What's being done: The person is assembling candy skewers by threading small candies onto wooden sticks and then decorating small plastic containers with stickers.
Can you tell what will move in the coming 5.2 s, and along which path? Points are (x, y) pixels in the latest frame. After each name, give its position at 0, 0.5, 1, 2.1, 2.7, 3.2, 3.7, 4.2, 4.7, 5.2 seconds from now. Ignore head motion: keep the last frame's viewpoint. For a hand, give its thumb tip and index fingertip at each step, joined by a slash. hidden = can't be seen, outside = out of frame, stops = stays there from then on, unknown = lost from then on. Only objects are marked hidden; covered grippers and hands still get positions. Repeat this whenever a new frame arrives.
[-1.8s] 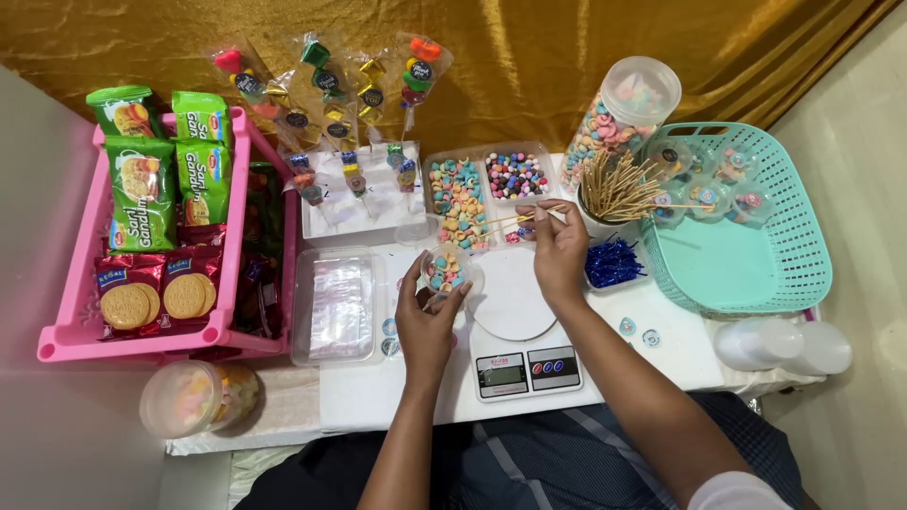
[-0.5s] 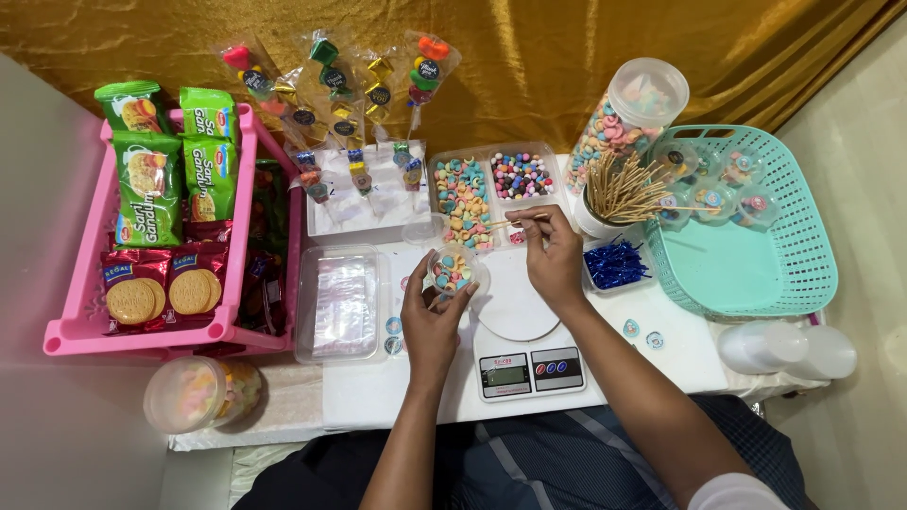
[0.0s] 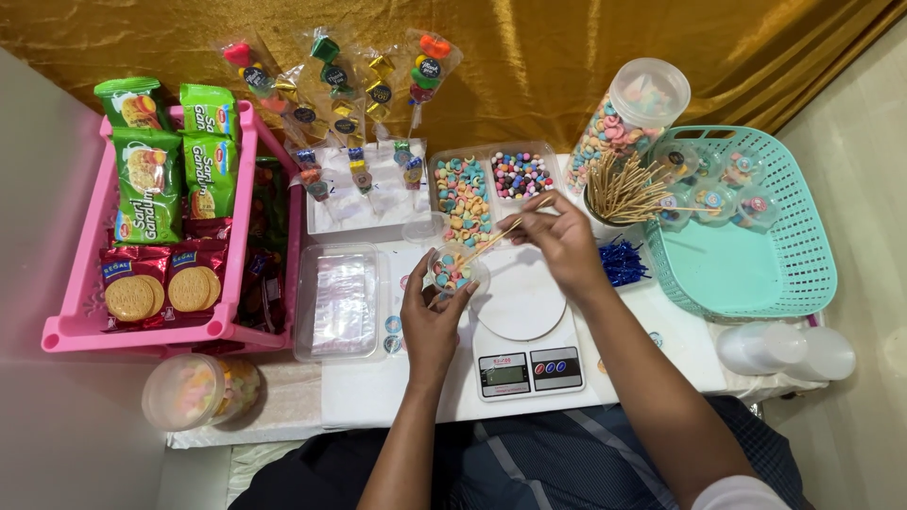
pair of thin wooden sticks: (505, 231) (523, 209) (513, 226) (521, 212) (510, 224) (527, 208) (516, 217) (511, 222) (526, 213) (499, 232)
right hand: (523, 214)/(525, 206) (542, 200)/(542, 198) (524, 219)/(519, 218) (540, 203)/(540, 198) (524, 223)/(512, 222) (551, 196)/(551, 192) (527, 210)/(526, 206) (520, 219)/(511, 217) (551, 203)/(551, 198) (504, 225)/(501, 219)

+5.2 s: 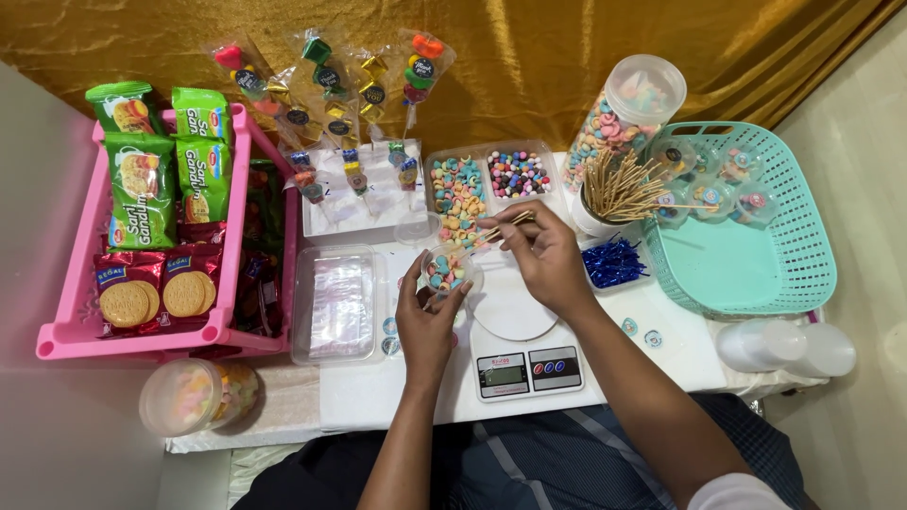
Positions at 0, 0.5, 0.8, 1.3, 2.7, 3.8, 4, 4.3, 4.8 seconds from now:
pair of thin wooden sticks: (495, 232) (501, 224) (502, 227) (517, 216) (508, 222) (509, 224) (512, 221) (524, 211) (503, 223)
right hand: (500, 225)/(497, 218) (512, 216)/(506, 215) (512, 219)/(508, 219) (545, 198)/(548, 193) (519, 221)/(514, 216) (525, 222)/(521, 216) (531, 219)/(530, 212) (552, 202)/(551, 193) (513, 211)/(513, 202)

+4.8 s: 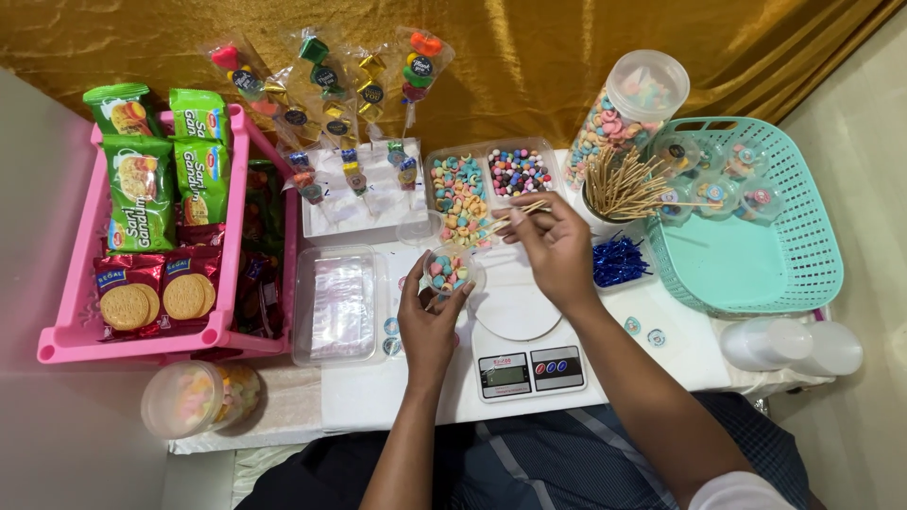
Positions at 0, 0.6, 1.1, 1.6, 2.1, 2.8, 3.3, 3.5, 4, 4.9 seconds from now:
pair of thin wooden sticks: (503, 222) (506, 216) (519, 210) (499, 230) (513, 210) (526, 202) (504, 230) (496, 235) (517, 212) (514, 218)
right hand: (513, 210)/(513, 201) (516, 213)/(510, 212) (538, 202)/(537, 195) (505, 220)/(504, 213) (527, 204)/(525, 201) (550, 190)/(551, 184) (516, 214)/(514, 206) (502, 224)/(500, 215) (535, 201)/(532, 195) (533, 209)/(530, 204)

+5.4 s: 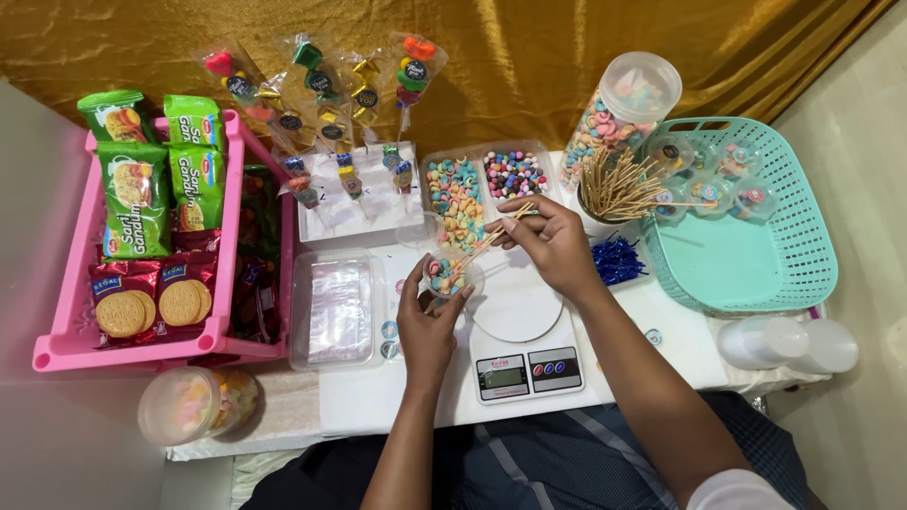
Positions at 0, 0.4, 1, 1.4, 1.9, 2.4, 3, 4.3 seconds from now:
pair of thin wooden sticks: (495, 235) (511, 211) (511, 216) (502, 221) (509, 217) (499, 222) (509, 216) (504, 222)
right hand: (504, 220)/(501, 208) (526, 203)/(525, 196) (528, 210)/(527, 203) (514, 212)/(513, 207) (534, 205)/(533, 200) (509, 217)/(508, 212) (527, 199)/(529, 197) (516, 217)/(511, 214)

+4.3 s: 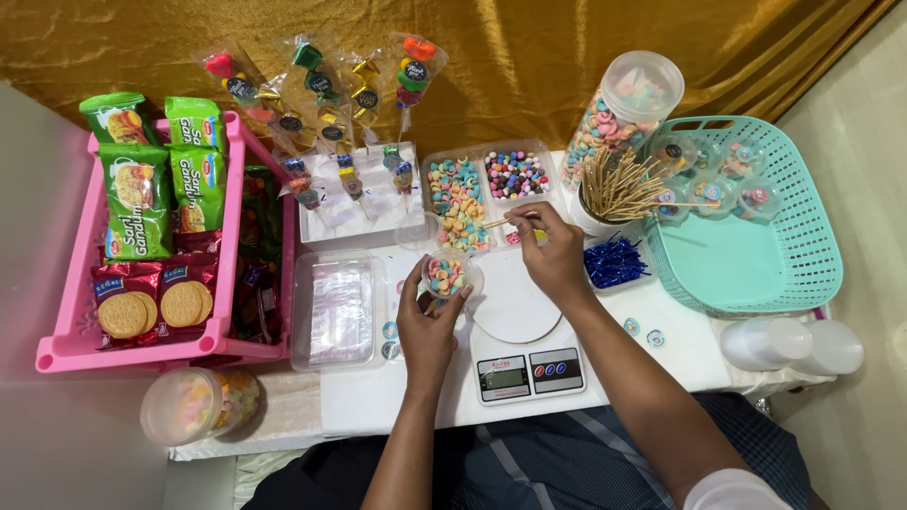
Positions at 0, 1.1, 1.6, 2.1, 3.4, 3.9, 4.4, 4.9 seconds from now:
pair of thin wooden sticks: (505, 222) (502, 226) (520, 209) (503, 218) (499, 228) (492, 239) (508, 217) (504, 221)
right hand: (517, 217)/(512, 214) (509, 222)/(504, 217) (538, 195)/(539, 193) (510, 213)/(508, 210) (504, 218)/(504, 210) (497, 225)/(495, 218) (521, 205)/(515, 203) (518, 213)/(514, 212)

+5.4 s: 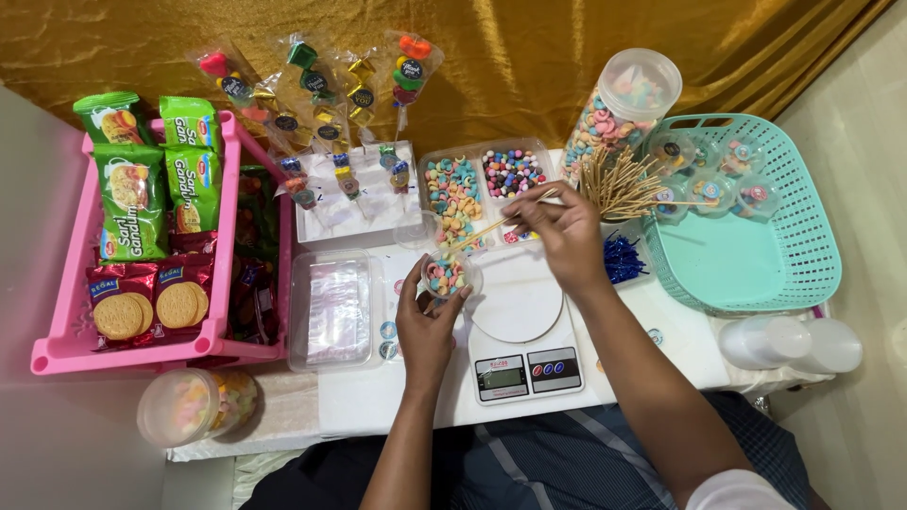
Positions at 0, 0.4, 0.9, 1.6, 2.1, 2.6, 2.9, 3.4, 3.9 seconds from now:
pair of thin wooden sticks: (505, 221) (499, 226) (503, 221) (506, 217) (508, 221) (504, 224) (495, 234) (516, 206) (493, 231)
right hand: (520, 202)/(520, 196) (500, 216)/(501, 207) (514, 207)/(513, 204) (517, 207)/(514, 203) (524, 209)/(523, 206) (509, 209)/(512, 200) (503, 219)/(502, 210) (530, 196)/(527, 187) (502, 224)/(492, 222)

